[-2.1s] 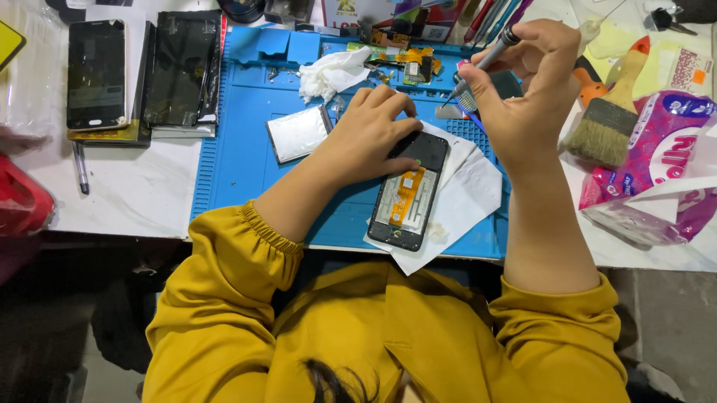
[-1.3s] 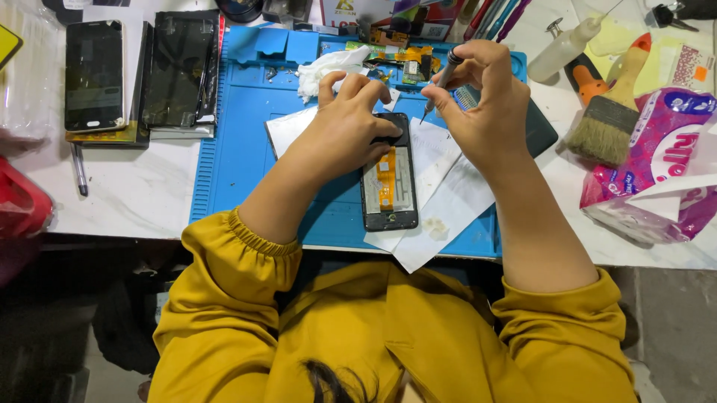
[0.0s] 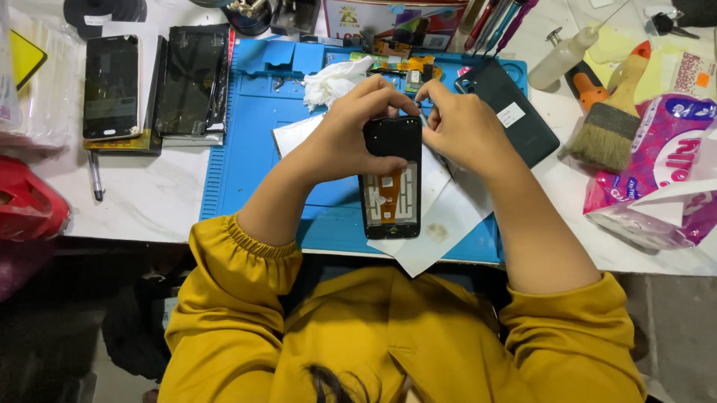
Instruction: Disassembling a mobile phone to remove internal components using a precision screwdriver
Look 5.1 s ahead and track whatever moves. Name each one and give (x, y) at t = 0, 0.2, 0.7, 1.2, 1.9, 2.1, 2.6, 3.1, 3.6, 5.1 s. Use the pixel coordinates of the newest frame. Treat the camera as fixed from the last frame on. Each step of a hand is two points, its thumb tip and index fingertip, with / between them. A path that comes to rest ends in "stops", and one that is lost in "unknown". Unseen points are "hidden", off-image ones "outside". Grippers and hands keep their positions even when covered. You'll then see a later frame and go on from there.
gray precision screwdriver: (443, 163) (443, 163) (443, 163) (443, 163) (433, 125) (436, 109) (427, 99) (435, 91) (437, 92) (427, 106)
left hand: (405, 162)/(412, 117) (406, 166)/(414, 111) (408, 155)/(407, 125) (392, 122)/(399, 120) (387, 138)/(391, 137) (388, 139)/(391, 131) (395, 140)/(396, 123) (397, 135)/(395, 124) (394, 126)/(393, 124) (385, 113)/(391, 99)
right hand: (431, 128)/(421, 105) (419, 112)/(427, 117) (405, 150)/(438, 167) (425, 103)/(437, 133) (434, 125)/(441, 123) (436, 106)/(447, 106) (427, 98)/(434, 83) (435, 89)/(444, 79) (436, 89)/(444, 80) (427, 108)/(433, 92)

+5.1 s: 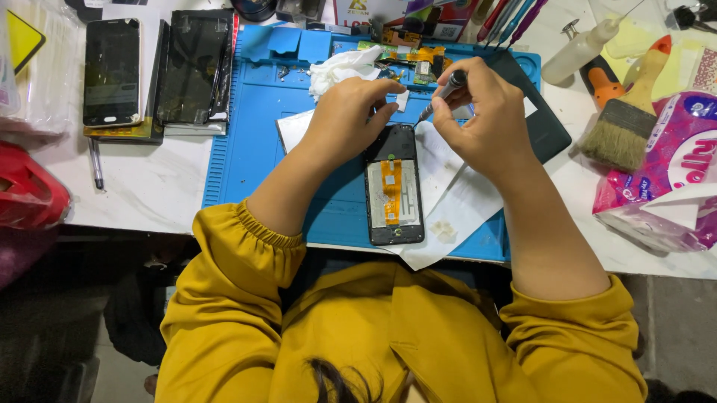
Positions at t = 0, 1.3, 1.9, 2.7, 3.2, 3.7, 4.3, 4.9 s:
gray precision screwdriver: (439, 98) (426, 96) (424, 96) (420, 95) (418, 97) (416, 106) (415, 105) (417, 99)
silver and black phone battery: (299, 131) (299, 131) (299, 131) (299, 131) (299, 131) (299, 131) (319, 133) (349, 138)
left hand: (394, 105)/(401, 91) (393, 109)/(399, 94) (388, 101)/(392, 89) (384, 100)/(389, 87) (376, 90)/(379, 77) (359, 74)/(365, 60) (337, 164)/(337, 101) (349, 155)/(380, 110)
right hand: (438, 101)/(446, 85) (408, 108)/(424, 84) (414, 112)/(435, 74) (410, 118)/(427, 74) (414, 122)/(421, 80) (403, 132)/(417, 88) (400, 131)/(421, 88) (414, 117)/(423, 81)

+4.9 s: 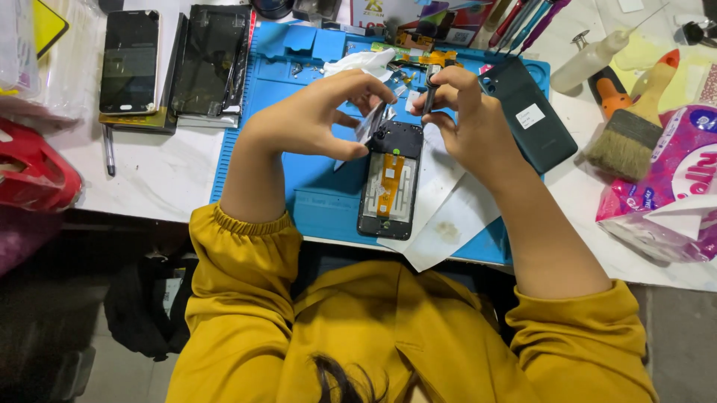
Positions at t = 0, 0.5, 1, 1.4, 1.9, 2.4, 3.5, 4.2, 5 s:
silver and black phone battery: (363, 132) (337, 140) (327, 139) (310, 106) (315, 107) (304, 105) (284, 113) stops
left hand: (360, 151)/(393, 107) (339, 112)/(382, 113) (328, 108)/(375, 106) (304, 79)/(355, 56) (331, 119)/(325, 72) (318, 123)/(301, 71) (350, 116)/(358, 118) (376, 114)/(378, 113) (385, 110)/(393, 114)
right hand: (425, 117)/(437, 82) (418, 126)/(437, 84) (411, 121)/(442, 75) (417, 117)/(441, 78) (427, 117)/(442, 83) (422, 105)/(456, 73) (415, 117)/(443, 81) (417, 115)/(447, 79) (417, 115)/(457, 84)

